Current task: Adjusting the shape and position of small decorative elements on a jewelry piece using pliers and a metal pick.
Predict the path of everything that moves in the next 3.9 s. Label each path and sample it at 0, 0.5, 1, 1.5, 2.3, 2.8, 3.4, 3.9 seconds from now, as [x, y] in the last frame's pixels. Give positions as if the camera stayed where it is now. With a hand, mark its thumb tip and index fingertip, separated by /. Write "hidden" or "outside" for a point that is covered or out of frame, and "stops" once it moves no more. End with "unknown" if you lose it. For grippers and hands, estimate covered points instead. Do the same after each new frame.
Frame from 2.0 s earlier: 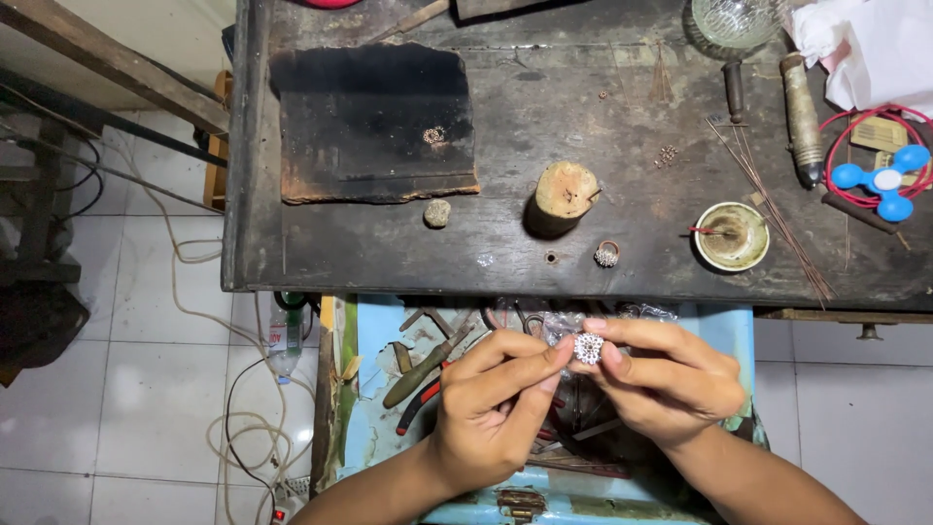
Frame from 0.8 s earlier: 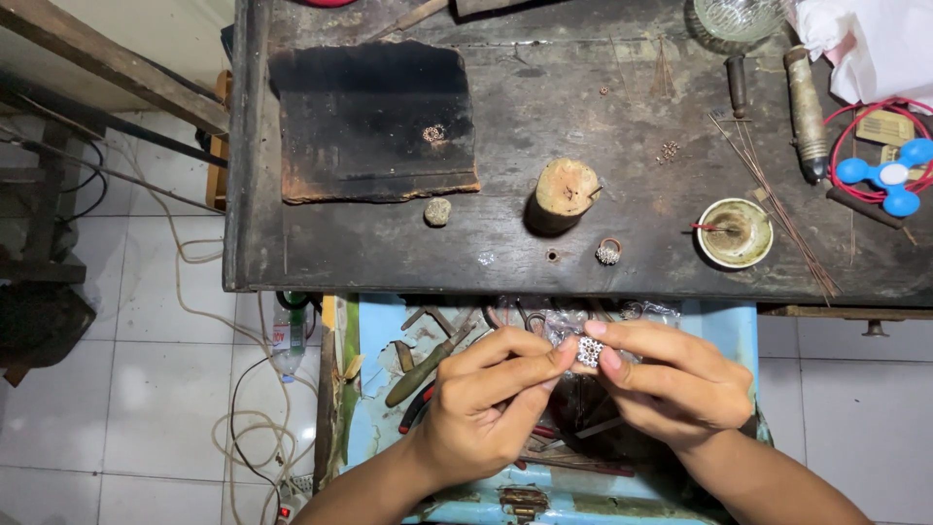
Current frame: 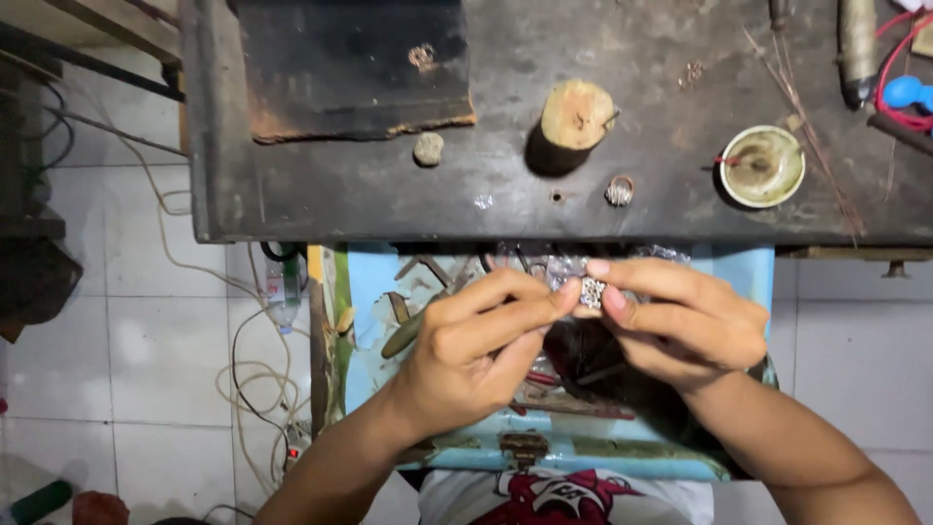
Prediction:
ornate silver cluster ring: [592, 293] [644, 223] [662, 270] [646, 288] [587, 312] [582, 312] [575, 313] [572, 318]
nail clipper with green lever: hidden hidden hidden [544, 353] [537, 351] [536, 337] [532, 332] [529, 328]
left hand: [546, 313]/[572, 290] [520, 380]/[555, 378] [587, 356]/[606, 341] [542, 389]/[545, 310] [540, 356]/[521, 328] [536, 348]/[524, 310] [533, 347]/[525, 303] [530, 335]/[530, 304]
right hand: [614, 305]/[612, 309] [635, 231]/[667, 228] [659, 291]/[689, 269] [631, 307]/[674, 286] [580, 329]/[606, 302] [572, 330]/[598, 300] [567, 330]/[594, 303] [565, 331]/[588, 307]

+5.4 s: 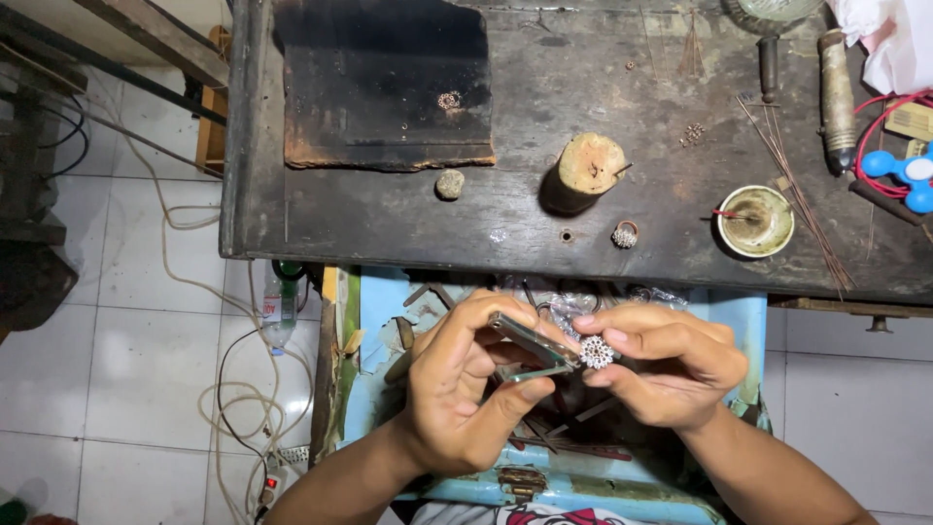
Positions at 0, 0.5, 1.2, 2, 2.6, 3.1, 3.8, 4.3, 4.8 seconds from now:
ornate silver cluster ring: [595, 351] [598, 356] [592, 342] [593, 331] [592, 337] stops
nail clipper with green lever: [536, 351] [540, 363] [514, 338] [532, 354] [536, 360] [542, 367] [554, 375] stops
left hand: [544, 383]/[536, 323] [550, 404]/[539, 342] [520, 375]/[501, 302] [537, 367]/[517, 327] [541, 378]/[513, 317] [556, 384]/[525, 341] [570, 398]/[536, 350] [565, 396]/[543, 351] [563, 388]/[545, 345]
right hand: [589, 377]/[611, 339] [595, 383]/[608, 343] [579, 363]/[614, 332] [584, 347]/[607, 322] [581, 356]/[602, 326] stops

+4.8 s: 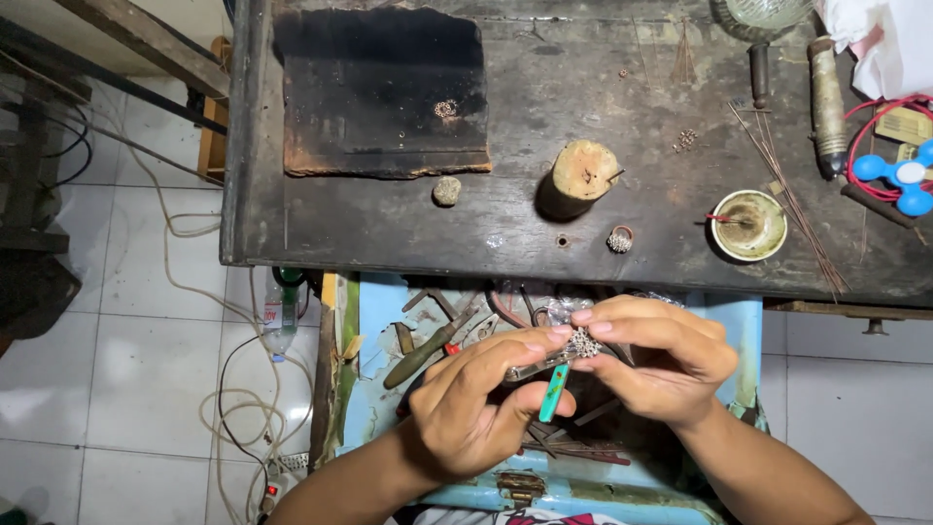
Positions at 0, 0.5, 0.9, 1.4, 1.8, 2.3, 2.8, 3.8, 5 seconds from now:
ornate silver cluster ring: [583, 343] [581, 342] [580, 342] [576, 343] [571, 344] [568, 339] [603, 356] [601, 386] [599, 376]
nail clipper with green lever: [547, 376] [540, 358] [536, 354] [533, 353] [530, 346] [522, 338] [530, 384] [524, 390] [557, 422]
left hand: [557, 394]/[539, 351] [540, 376]/[540, 333] [540, 369]/[535, 329] [536, 368]/[538, 337] [546, 364]/[527, 326] [544, 362]/[522, 317] [549, 404]/[532, 335] [579, 406]/[579, 384] [577, 409]/[550, 388]
right hand: [574, 360]/[599, 330] [576, 359]/[599, 333] [576, 359]/[595, 336] [575, 360]/[592, 334] [570, 361]/[585, 333] [564, 363]/[580, 330] [611, 379]/[613, 345] [615, 393]/[605, 370] [588, 399]/[621, 368]

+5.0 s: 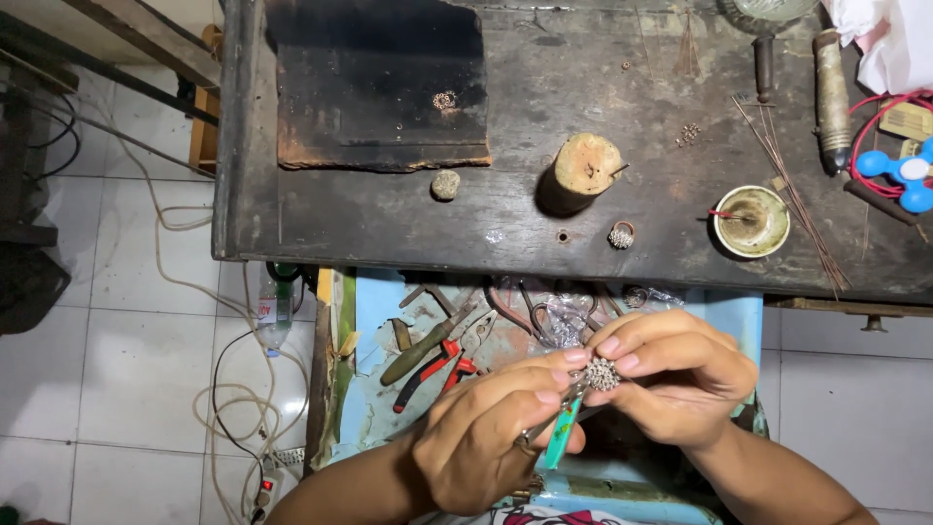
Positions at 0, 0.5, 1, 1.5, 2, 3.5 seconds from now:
nail clipper with green lever: [560, 421] [556, 410] [558, 408] [550, 401] [537, 386] [545, 395]
left hand: [581, 408]/[554, 387] [578, 420]/[553, 378] [575, 417]/[555, 380] [570, 386]/[553, 375] [554, 389]/[540, 361] [572, 427]/[530, 362]
right hand: [589, 396]/[623, 366] [589, 388]/[616, 359] [586, 384]/[613, 356] [585, 380]/[609, 355] [586, 383]/[611, 350] [594, 380]/[616, 349]

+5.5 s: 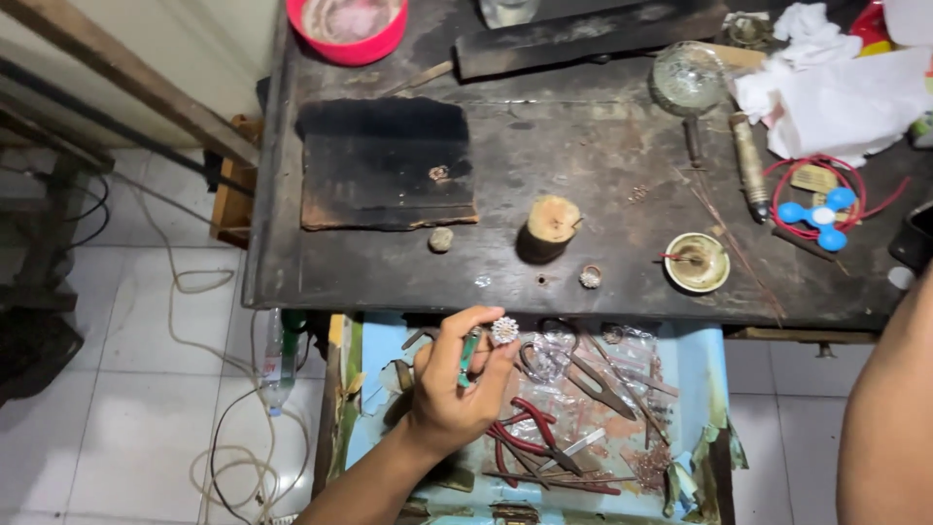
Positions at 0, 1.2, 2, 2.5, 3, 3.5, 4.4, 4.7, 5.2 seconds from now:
ornate silver cluster ring: [503, 331] [516, 342] [520, 346] [578, 276] [574, 283] [576, 298] [578, 312] [580, 311] [584, 306]
nail clipper with green lever: [469, 354] [474, 387] [481, 391] hidden hidden hidden hidden hidden hidden
thin metal file with red handle: [554, 483] [554, 483] [554, 483] [554, 483] [554, 483] [586, 466] [561, 398] stops
left hand: [512, 346]/[499, 314] [511, 358]/[505, 323] [518, 353]/[516, 322] [453, 391]/[496, 384] [538, 451]/[537, 468] [554, 473]/[555, 471] [410, 256]/[429, 235] [417, 255]/[437, 232] [412, 265]/[434, 233]

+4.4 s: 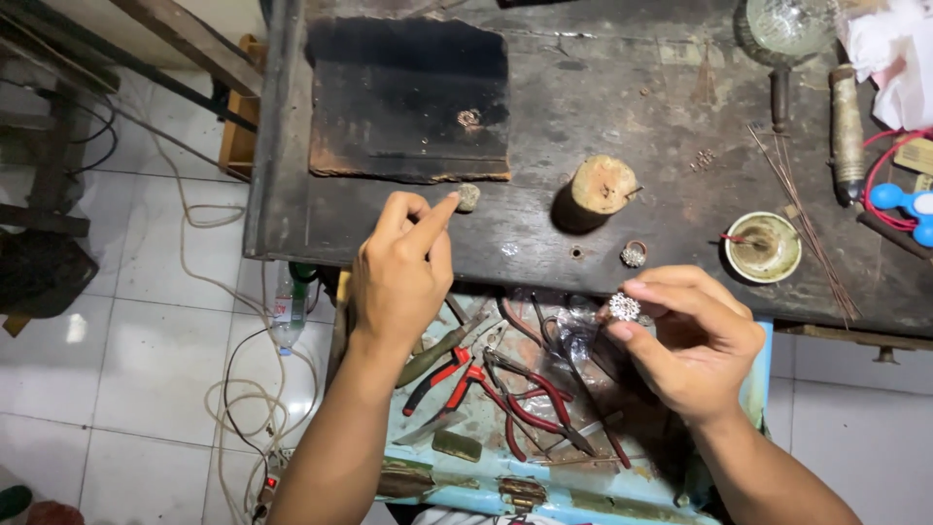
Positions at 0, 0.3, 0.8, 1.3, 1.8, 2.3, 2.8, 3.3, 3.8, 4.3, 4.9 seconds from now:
ornate silver cluster ring: [624, 306] [626, 305] [631, 300] [624, 297] [625, 297] [621, 299] [598, 299] [597, 314] stops
left hand: [432, 223]/[455, 200] [439, 221]/[464, 196] [433, 232]/[460, 197] [485, 266]/[499, 251] [499, 262]/[502, 250] [500, 263]/[500, 256] [545, 316]/[560, 291] [542, 330]/[582, 312] stops
right hand: [614, 320]/[633, 289] [618, 319]/[636, 288] [620, 313]/[639, 287] [613, 311]/[631, 285] [612, 313]/[633, 283] [610, 315]/[628, 286] [587, 314]/[604, 289] [587, 326]/[602, 303] stops

